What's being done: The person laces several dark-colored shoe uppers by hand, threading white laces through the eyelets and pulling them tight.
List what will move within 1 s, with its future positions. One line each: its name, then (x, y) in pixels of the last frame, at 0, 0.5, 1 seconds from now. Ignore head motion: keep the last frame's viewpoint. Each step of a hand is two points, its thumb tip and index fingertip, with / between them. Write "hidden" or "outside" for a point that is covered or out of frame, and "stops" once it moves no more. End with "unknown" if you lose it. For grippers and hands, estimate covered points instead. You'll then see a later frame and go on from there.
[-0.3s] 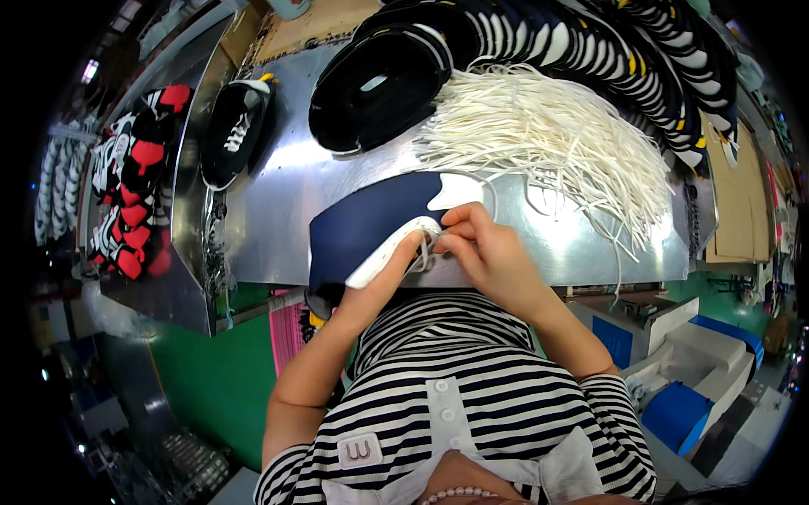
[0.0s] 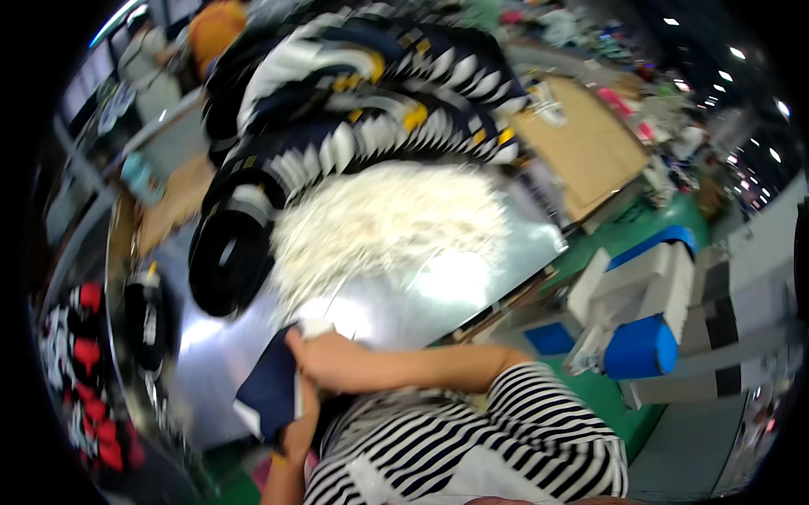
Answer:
navy and white shoe upper with white lace: (278, 381) (266, 347) (271, 354)
left hand: (304, 373)/(298, 357) (276, 350)/(279, 349) (291, 352)/(292, 345)
right hand: (303, 363)/(297, 348) (296, 331)/(300, 298) (303, 330)/(308, 303)

